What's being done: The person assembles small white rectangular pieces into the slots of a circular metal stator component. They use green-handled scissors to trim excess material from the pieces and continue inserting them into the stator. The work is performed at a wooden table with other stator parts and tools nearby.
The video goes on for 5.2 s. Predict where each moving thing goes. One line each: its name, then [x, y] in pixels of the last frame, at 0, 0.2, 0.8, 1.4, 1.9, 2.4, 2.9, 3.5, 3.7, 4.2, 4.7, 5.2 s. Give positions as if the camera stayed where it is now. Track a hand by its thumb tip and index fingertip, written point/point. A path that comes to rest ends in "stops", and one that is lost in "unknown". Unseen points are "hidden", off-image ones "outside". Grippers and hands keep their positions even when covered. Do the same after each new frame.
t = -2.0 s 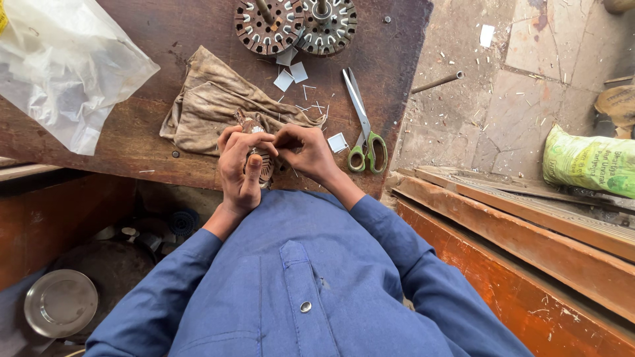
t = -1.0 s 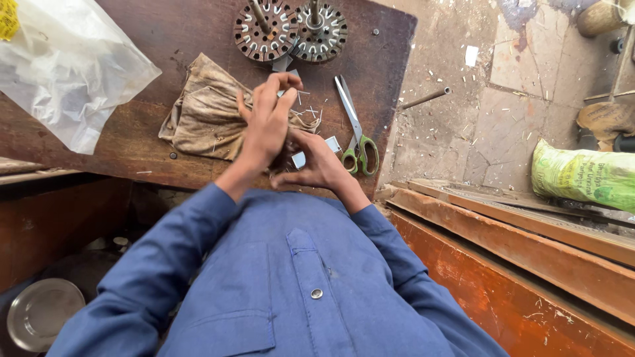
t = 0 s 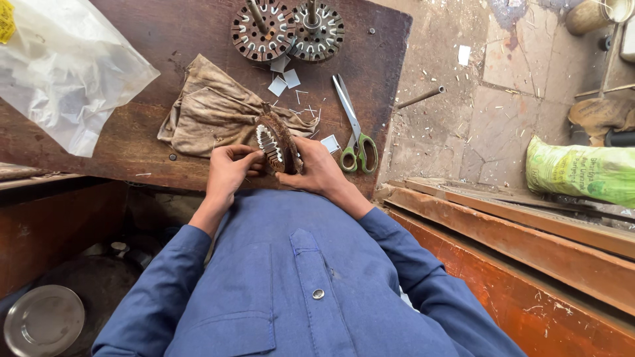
rusty slotted ring stator: [277, 145] [275, 145] [273, 148] [274, 152] [262, 157] [280, 149] [286, 156] [282, 158] [287, 156] [286, 156] [263, 152] [265, 146]
white insulation paper piece: [277, 86] [277, 86] [277, 86] [277, 86] [287, 86] [301, 101] [311, 118] [314, 118] [315, 122] [315, 120] [289, 147] [281, 144]
left hand: [259, 152]/[260, 153] [257, 152]/[260, 153] [259, 151]/[260, 154] [237, 129]/[237, 113] [247, 133]/[241, 114] [278, 118]/[282, 96] [291, 121]/[292, 107] [300, 127]/[297, 116] [302, 128]/[297, 123] [300, 124]/[292, 113] [244, 117]/[244, 104] [247, 111]/[250, 96]
right hand: [278, 176]/[277, 141] [277, 178]/[277, 147] [277, 179]/[277, 156] [281, 186]/[283, 153] [286, 91]/[291, 79] [297, 105]/[304, 99] [308, 126]/[311, 116] [307, 134]/[306, 119] [305, 131]/[308, 124] [305, 124]/[312, 125] [284, 146]/[295, 149] [280, 150]/[292, 150]

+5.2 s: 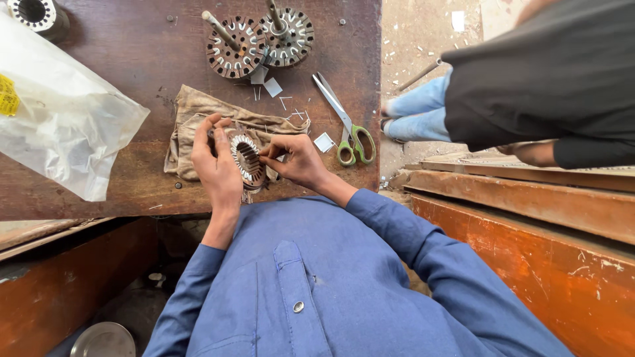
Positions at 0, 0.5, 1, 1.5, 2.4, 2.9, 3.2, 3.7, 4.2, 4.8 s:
rusty slotted ring stator: [246, 161] [250, 159] [251, 156] [250, 156] [251, 157] [248, 158] [247, 159] [250, 159] [244, 160] [250, 148]
white insulation paper piece: [273, 87] [273, 87] [273, 87] [273, 87] [273, 87] [273, 87] [273, 87] [273, 87] [267, 106] hidden
left hand: [220, 131]/[221, 116] [234, 129]/[233, 115] [235, 130]/[235, 114] [233, 130]/[233, 113] [221, 127]/[235, 114] [207, 131]/[234, 114] [210, 130]/[234, 116] [219, 128]/[237, 115] [215, 121]/[216, 111] [258, 131]/[248, 112]
right hand: [265, 161]/[276, 159] [268, 164]/[270, 161] [267, 165]/[270, 156] [270, 159]/[272, 148] [267, 159]/[267, 151] [271, 161]/[266, 154] [273, 159]/[267, 153] [283, 96]/[284, 87] [270, 114]/[273, 106] [290, 122]/[294, 124]

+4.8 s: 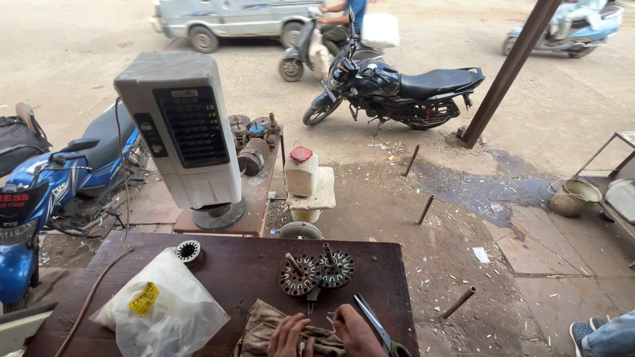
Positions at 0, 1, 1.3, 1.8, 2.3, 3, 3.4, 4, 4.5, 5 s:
white insulation paper piece: hidden [338, 352] [324, 339] [322, 339] [318, 343] [317, 330] [319, 332] [315, 332] [313, 330] [315, 325]
left hand: [311, 334]/[304, 317] [322, 337]/[316, 336] [318, 340]/[314, 333] [313, 345]/[316, 331] [308, 344]/[310, 339] [313, 339]/[311, 326] [313, 332]/[312, 331] [311, 333]/[311, 331] [309, 332]/[310, 330] [313, 327]/[312, 322]
right hand: [335, 324]/[339, 325] [345, 349]/[352, 340] [331, 346]/[331, 340] [328, 347]/[327, 340] [323, 353]/[324, 341] [325, 335]/[324, 330] [324, 335]/[325, 333] [318, 335]/[320, 332] [318, 335]/[317, 331] [321, 324]/[321, 321]

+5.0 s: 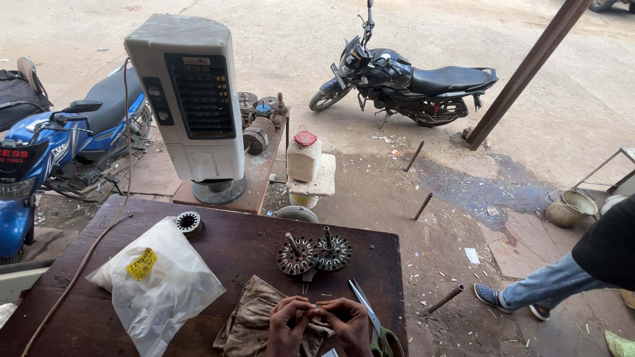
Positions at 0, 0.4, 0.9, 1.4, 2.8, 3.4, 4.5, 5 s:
white insulation paper piece: [316, 310] [311, 310] [311, 308] [313, 307] [318, 331] [314, 332] [310, 338] hidden
left hand: [312, 313]/[311, 307] [306, 310]/[305, 312] [307, 311]/[306, 308] [310, 309]/[308, 307] [292, 295]/[291, 287] [293, 300]/[296, 294] [291, 305]/[293, 305] [293, 314]/[295, 310]
right hand: [320, 311]/[321, 308] [313, 313]/[315, 312] [314, 312]/[313, 310] [316, 311]/[316, 308] [322, 333]/[325, 332] [317, 335]/[319, 332] [315, 343]/[313, 332] [315, 339]/[319, 332]

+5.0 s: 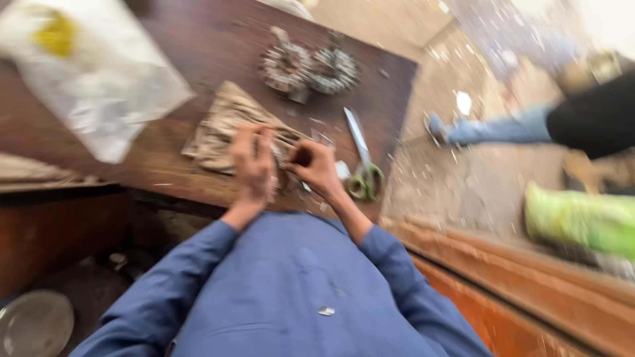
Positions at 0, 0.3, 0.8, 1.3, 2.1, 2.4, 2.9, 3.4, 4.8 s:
rusty slotted ring stator: [272, 169] [236, 142] hidden hidden [266, 120] [266, 120] [268, 120] stops
left hand: [271, 144]/[272, 138] [243, 128]/[243, 125] [272, 125]/[269, 120] [238, 103]/[239, 96] [258, 138]/[254, 132] [264, 138]/[257, 133] [266, 133]/[257, 131] [263, 132]/[255, 130] [221, 116]/[213, 90]
right hand: [291, 167]/[296, 161] [262, 157]/[270, 149] [228, 172]/[236, 148] [257, 179]/[262, 135] [271, 144]/[275, 123] [270, 143]/[273, 124] [271, 142]/[276, 125] stops

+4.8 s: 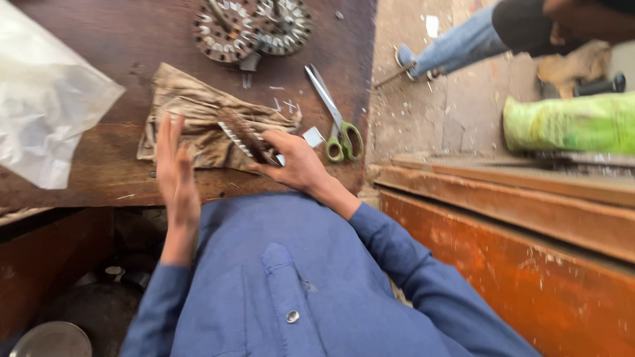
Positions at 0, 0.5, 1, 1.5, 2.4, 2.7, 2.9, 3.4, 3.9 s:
rusty slotted ring stator: [246, 139] [256, 142] [250, 131] [234, 118] [232, 121] [239, 135] [239, 129] [229, 115] [229, 116]
white insulation paper piece: [249, 62] [249, 62] [249, 62] hidden hidden [245, 98] [246, 94] [242, 92] [226, 87]
left hand: [187, 162]/[169, 123] [246, 100]/[240, 90] [256, 102]/[252, 98] [247, 108]/[242, 99] [247, 103]/[240, 83] [251, 108]/[250, 99] [250, 112]/[249, 99] [237, 101]/[239, 87] [221, 97]/[221, 85]
right hand: [254, 167]/[257, 141] [273, 109]/[273, 82] [271, 99]/[279, 71] [252, 92]/[261, 84] [260, 101]/[257, 111] [261, 105]/[253, 114] [258, 106]/[257, 112] [248, 98]/[248, 94] [248, 103]/[247, 97]

